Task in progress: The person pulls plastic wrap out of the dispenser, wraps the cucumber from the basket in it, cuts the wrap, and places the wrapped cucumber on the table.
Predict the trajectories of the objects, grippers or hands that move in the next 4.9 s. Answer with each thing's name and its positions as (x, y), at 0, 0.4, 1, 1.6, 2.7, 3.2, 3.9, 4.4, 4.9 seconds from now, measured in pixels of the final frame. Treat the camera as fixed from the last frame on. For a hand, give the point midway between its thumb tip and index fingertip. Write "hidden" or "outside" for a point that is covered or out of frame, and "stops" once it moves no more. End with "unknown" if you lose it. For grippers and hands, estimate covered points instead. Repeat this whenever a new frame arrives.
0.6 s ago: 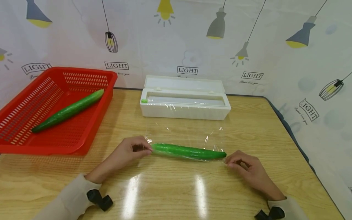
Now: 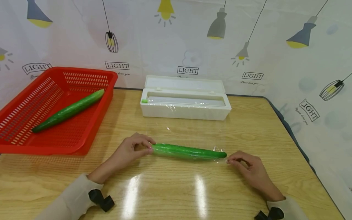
left hand: (154, 148) (154, 147) (155, 146) (156, 144) stops
right hand: (227, 159) (225, 154) (223, 155) (222, 155) (220, 150) (219, 149) (219, 149) (219, 150) (218, 153)

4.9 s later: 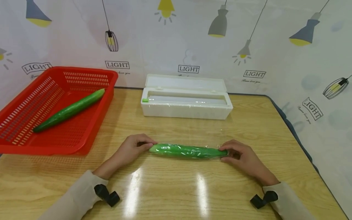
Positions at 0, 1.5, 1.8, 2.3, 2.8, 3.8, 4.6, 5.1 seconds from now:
green cucumber: (188, 151) (188, 145) (189, 143) (188, 139) (188, 137) (189, 132) (189, 129) (189, 127)
clear plastic wrap sheet: (188, 137) (188, 133) (188, 132) (188, 129) (188, 128) (188, 124) stops
left hand: (157, 142) (159, 140) (160, 138) (158, 136) (157, 134) (156, 130) (158, 127) (157, 126)
right hand: (219, 153) (217, 149) (218, 146) (219, 143) (218, 141) (219, 135) (218, 130) (218, 128)

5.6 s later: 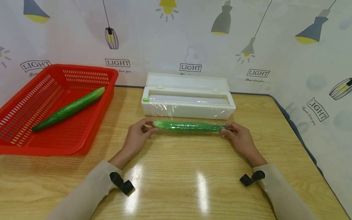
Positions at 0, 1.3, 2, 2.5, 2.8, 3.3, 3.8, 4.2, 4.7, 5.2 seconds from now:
clear plastic wrap sheet: (189, 121) (189, 118) (189, 118) (189, 119) (160, 125) stops
left hand: (159, 124) (159, 120) (158, 119) (150, 103) (154, 99) stops
right hand: (220, 127) (220, 124) (220, 123) (221, 124) (223, 123) (208, 110) (166, 100) (152, 99) stops

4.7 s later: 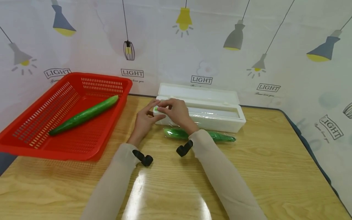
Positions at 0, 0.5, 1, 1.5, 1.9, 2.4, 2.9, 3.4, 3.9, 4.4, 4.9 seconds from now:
small green cutter slider: (156, 109) (159, 109) (160, 109) (161, 109) (162, 110) (165, 110) (166, 110) (169, 110) (171, 111) (174, 110) (175, 111)
right hand: (159, 108) (162, 108) (163, 109) (165, 109) (166, 109) (167, 110) (168, 109) (170, 110) (173, 110) (175, 110) (177, 110)

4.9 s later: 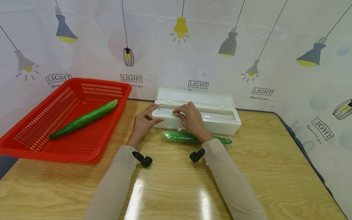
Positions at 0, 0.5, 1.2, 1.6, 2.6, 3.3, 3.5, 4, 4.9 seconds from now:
small green cutter slider: (173, 114) (178, 115) (182, 115) (184, 115) (190, 115) (192, 115) (193, 115) (194, 116) (196, 116)
right hand: (175, 113) (179, 114) (183, 114) (185, 114) (190, 115) (193, 115) (193, 115) (195, 115) (196, 115)

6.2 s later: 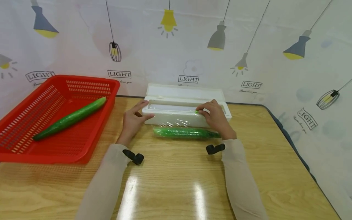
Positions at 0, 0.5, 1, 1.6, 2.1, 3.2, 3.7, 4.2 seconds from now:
small green cutter slider: (197, 112) (199, 112) (201, 112) (204, 112) (206, 112) (210, 113) (211, 113) (214, 113)
right hand: (197, 111) (198, 111) (201, 111) (203, 112) (206, 112) (209, 112) (210, 112) (214, 112)

